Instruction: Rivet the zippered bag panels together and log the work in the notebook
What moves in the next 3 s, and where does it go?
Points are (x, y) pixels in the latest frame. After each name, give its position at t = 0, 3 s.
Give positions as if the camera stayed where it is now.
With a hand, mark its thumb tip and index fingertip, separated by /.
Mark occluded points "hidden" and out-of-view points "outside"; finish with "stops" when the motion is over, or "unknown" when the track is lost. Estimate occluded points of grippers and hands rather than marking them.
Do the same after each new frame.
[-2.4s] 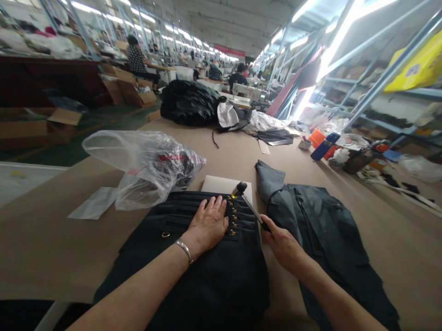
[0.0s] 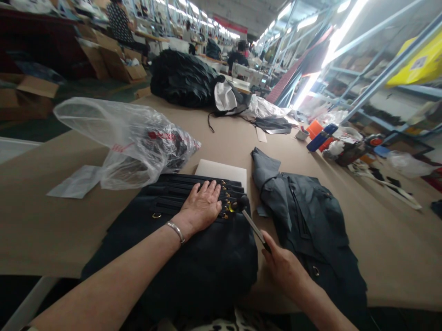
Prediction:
right hand: (269, 251)/(262, 232) (90, 277)/(56, 264)

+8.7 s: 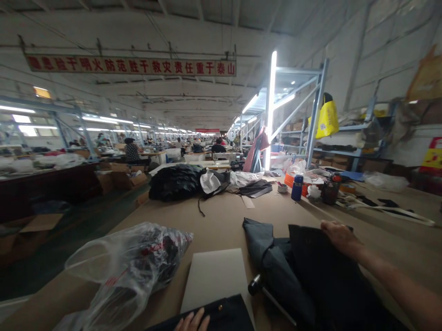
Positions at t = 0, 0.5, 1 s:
dark zippered bag panel: (331, 280) outside outside
right hand: (324, 228)/(322, 232) (265, 308)/(264, 325) outside

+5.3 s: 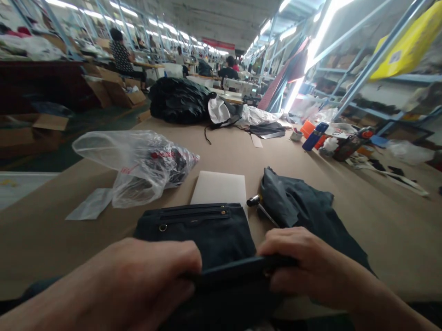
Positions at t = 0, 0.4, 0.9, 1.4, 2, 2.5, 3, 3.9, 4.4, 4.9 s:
dark zippered bag panel: (228, 294) (195, 259) (197, 242) (195, 224) stops
dark zippered bag panel: (297, 202) (297, 202) (297, 202) (297, 202) (292, 197) (309, 170) (288, 198) (290, 209) (288, 215) (319, 217)
right hand: (260, 277)/(256, 267) (228, 215)/(234, 221) (229, 216)/(233, 216) (306, 228)/(301, 229) (277, 191)/(278, 188) (309, 156)/(310, 163) (306, 187)/(306, 196) (298, 217)/(294, 220) (280, 221)/(279, 223) (299, 186)/(296, 190)

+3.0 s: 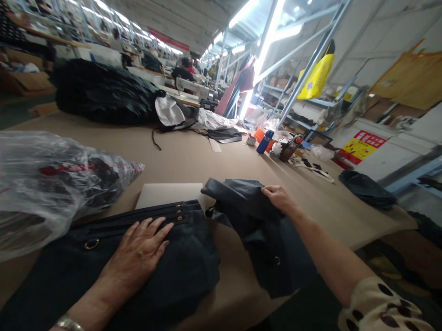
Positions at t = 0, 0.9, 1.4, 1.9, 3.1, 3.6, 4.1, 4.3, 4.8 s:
dark zippered bag panel: (245, 204) (246, 217) (247, 222) (269, 222) (228, 268) outside (123, 324) (130, 302) (132, 294)
left hand: (163, 243)/(171, 226) (164, 243)/(171, 226) (165, 244)/(172, 227) (201, 225)/(208, 213) (199, 269)/(201, 271) unknown
right hand: (260, 190)/(261, 199) (255, 221)/(252, 225) (241, 228)/(240, 230) (253, 192)/(250, 196) (234, 238)/(226, 247) outside/(217, 316) (192, 227)/(200, 236) (187, 221)/(191, 227) (186, 220)/(188, 224)

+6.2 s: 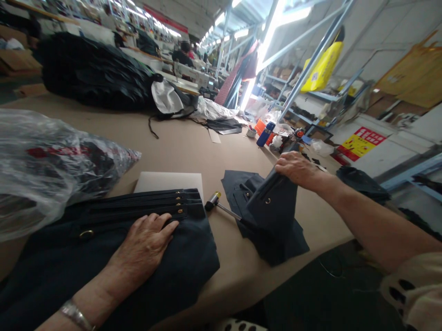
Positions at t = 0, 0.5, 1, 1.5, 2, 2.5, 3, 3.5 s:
dark zippered bag panel: (275, 202) (211, 222) (131, 307) (129, 293) (132, 271) stops
dark zippered bag panel: hidden hidden (263, 211) (263, 211) (263, 211) (263, 211) (265, 217) (280, 203)
left hand: (167, 235)/(177, 225) (144, 301)/(172, 259) unknown
right hand: (281, 170)/(277, 177) (253, 222)/(253, 236) (186, 233)/(189, 232) (185, 217)/(191, 221) (206, 209)/(205, 207) (260, 212)/(252, 216) (257, 213)/(255, 215) (293, 186)/(289, 190)

